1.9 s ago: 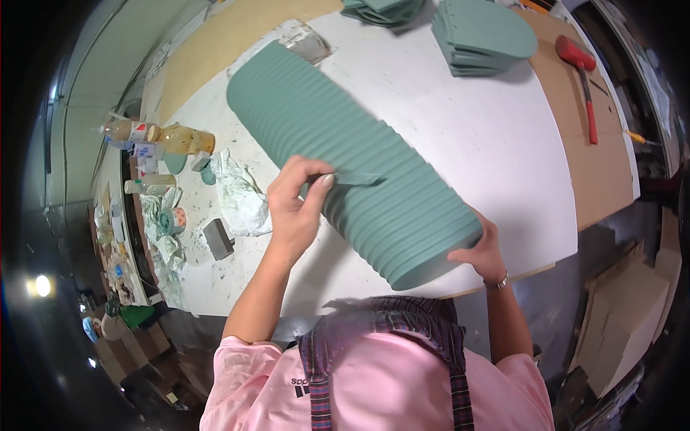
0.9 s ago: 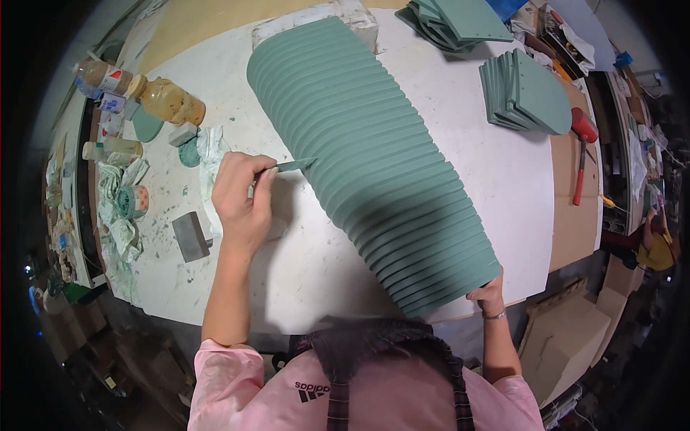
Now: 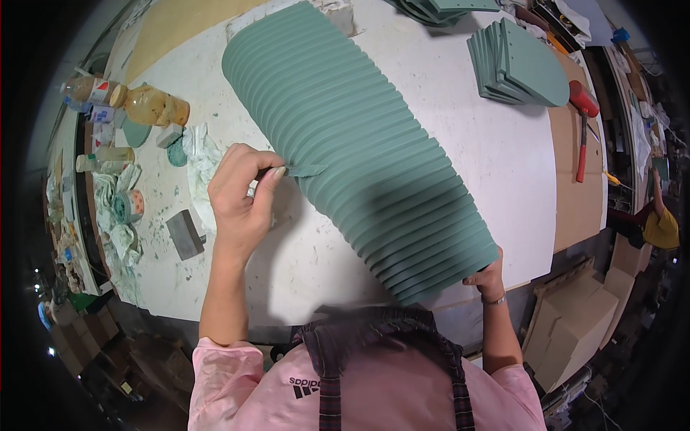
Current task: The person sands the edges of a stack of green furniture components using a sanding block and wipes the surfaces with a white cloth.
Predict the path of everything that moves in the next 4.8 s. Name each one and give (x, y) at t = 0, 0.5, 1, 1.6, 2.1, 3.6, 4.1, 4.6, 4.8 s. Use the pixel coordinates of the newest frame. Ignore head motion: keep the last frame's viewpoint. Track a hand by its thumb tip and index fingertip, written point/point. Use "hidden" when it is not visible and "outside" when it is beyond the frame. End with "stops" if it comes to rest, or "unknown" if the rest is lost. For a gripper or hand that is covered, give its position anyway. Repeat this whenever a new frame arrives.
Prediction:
green-coated metal spatula: (296, 171) (296, 165) (224, 103) (224, 50) (220, 47) (216, 53) (237, 45) (271, 31) (276, 29)
left hand: (278, 168)/(274, 167) (277, 165)/(275, 163) (207, 106)/(207, 104) (210, 47)/(208, 47) (208, 45)/(207, 43) (202, 53)/(202, 51) (219, 43)/(217, 42) (255, 26)/(254, 25) (261, 25)/(260, 22)

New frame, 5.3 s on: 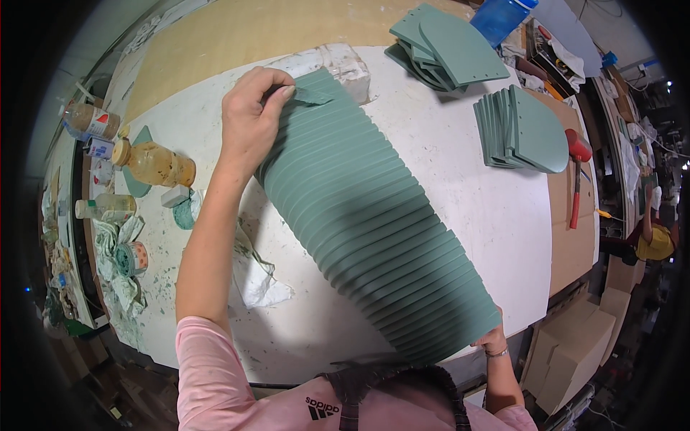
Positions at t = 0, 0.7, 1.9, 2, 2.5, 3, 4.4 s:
green-coated metal spatula: (304, 96) (276, 100) (268, 64) (247, 72) (209, 134) (195, 186) hidden
left hand: (288, 90)/(287, 86) (257, 98)/(257, 95) (248, 62)/(249, 59) (228, 71)/(229, 69) (198, 132)/(198, 130) (187, 190)/(188, 185) (228, 258)/(221, 245)
right hand: (467, 348)/(468, 293) (467, 347)/(468, 293) (468, 347)/(469, 292) (468, 346)/(469, 292) (473, 343)/(474, 296) (474, 339)/(483, 290) (464, 331)/(463, 291)

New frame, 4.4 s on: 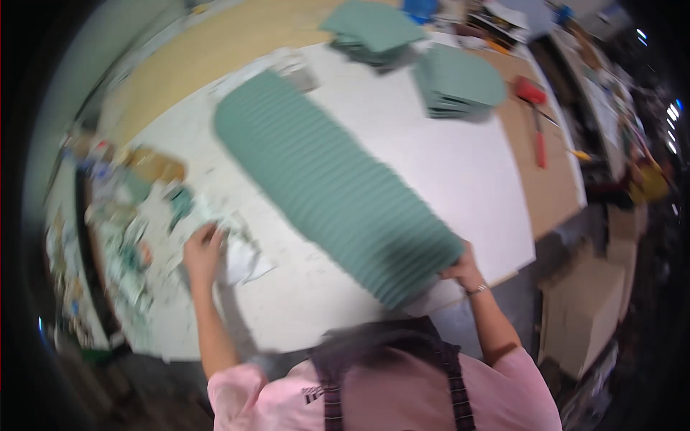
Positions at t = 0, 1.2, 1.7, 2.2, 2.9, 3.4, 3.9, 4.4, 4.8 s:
green-coated metal spatula: hidden hidden hidden hidden (150, 244) (161, 231) (139, 255) hidden hidden
small gray and green sponge block: hidden hidden hidden (278, 310) (197, 311) (204, 303) (203, 288) (183, 261) (188, 255)
left hand: (219, 235)/(212, 226) (251, 212)/(244, 201) (369, 333)/(371, 314) (315, 366)/(326, 340) (139, 287)/(138, 284) (174, 238)/(172, 234) (152, 250)/(151, 249) (135, 248)/(133, 244) (136, 242)/(135, 238)
right hand: (442, 276)/(434, 238) (451, 281)/(468, 272) (355, 328)/(350, 324) (313, 391)/(303, 387) (194, 322)/(192, 320) (211, 309)/(208, 305) (212, 291)/(208, 284) (182, 266)/(182, 265) (185, 263)/(185, 264)

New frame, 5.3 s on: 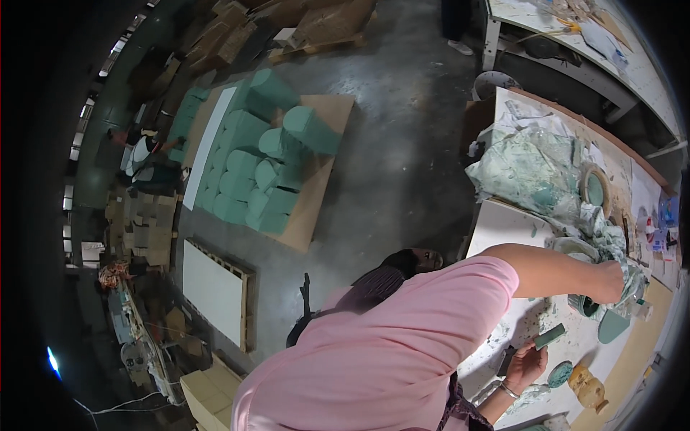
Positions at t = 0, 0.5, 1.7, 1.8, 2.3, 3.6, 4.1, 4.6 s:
small gray and green sponge block: (550, 336) (544, 336) (565, 318) (566, 317) (575, 319) (572, 326) (552, 339) (555, 338)
left hand: (601, 296)/(601, 294) (589, 282)/(587, 281) (588, 269)/(589, 267) (586, 272)/(586, 270) (594, 275)/(592, 272) (556, 328)/(556, 324) (591, 278)/(589, 278) (589, 277)/(587, 276)
right hand: (544, 347)/(541, 334) (538, 350)/(541, 336) (559, 332)/(559, 319) (561, 331)/(562, 317) (569, 329)/(566, 324) (562, 338)/(558, 333) (546, 351)/(545, 341) (550, 352)/(549, 343)

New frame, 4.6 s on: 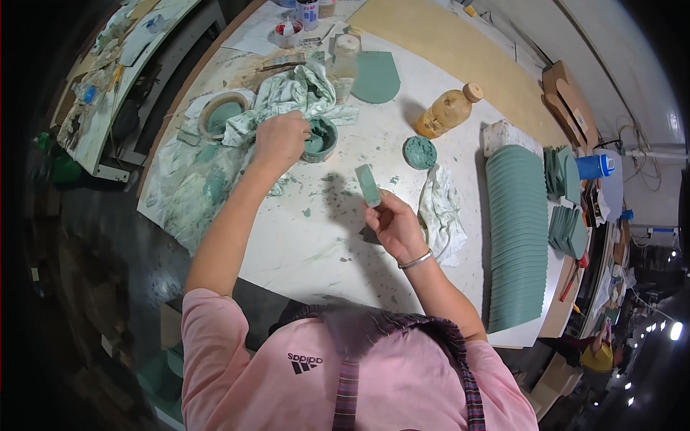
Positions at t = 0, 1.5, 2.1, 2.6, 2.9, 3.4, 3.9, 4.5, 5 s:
green-coated metal spatula: (312, 136) (307, 140) (328, 162) (324, 160) (328, 163) (329, 164) (342, 179) (332, 165) (320, 155)
small gray and green sponge block: (368, 185) (345, 157) (346, 156) (343, 156) (346, 154) (349, 155) (354, 154) (348, 158) (349, 159)
left hand: (305, 137)/(304, 139) (290, 138)/(290, 137) (313, 175)/(315, 171) (314, 178)/(322, 171) (316, 182)/(319, 180) (318, 183)/(322, 180) (326, 193)/(332, 192) (317, 171)/(316, 173) (307, 162)/(306, 163)
right hand: (384, 192)/(371, 193) (360, 163)/(346, 162) (361, 164)/(348, 162) (359, 166)/(347, 161) (362, 163)/(349, 160) (363, 163)/(350, 162) (369, 162)/(357, 163) (365, 167)/(351, 167) (364, 166)/(351, 165)

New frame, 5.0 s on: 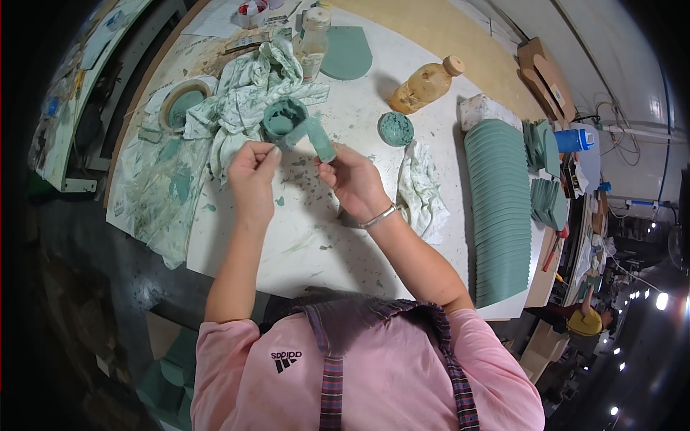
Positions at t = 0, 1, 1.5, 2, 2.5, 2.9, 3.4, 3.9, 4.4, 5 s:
green-coated metal spatula: (289, 139) (279, 124) (283, 119) hidden hidden hidden hidden hidden hidden hidden
small gray and green sponge block: (320, 140) (317, 144) (329, 158) (378, 220) (462, 242) (506, 247) (527, 234) (523, 252) (522, 266) (510, 287)
left hand: (275, 147)/(274, 148) (267, 138)/(266, 138) (273, 161)/(268, 145) (371, 227)/(385, 217) (459, 250)/(461, 231) (502, 253)/(509, 241) (521, 237)/(530, 231) (515, 256)/(527, 250) (516, 273)/(523, 264) (508, 286)/(513, 281)
right hand: (337, 147)/(323, 147) (334, 154)/(319, 153) (343, 170)/(327, 166) (395, 234)/(379, 229) (513, 308)/(520, 294) (501, 294)/(511, 269) stops

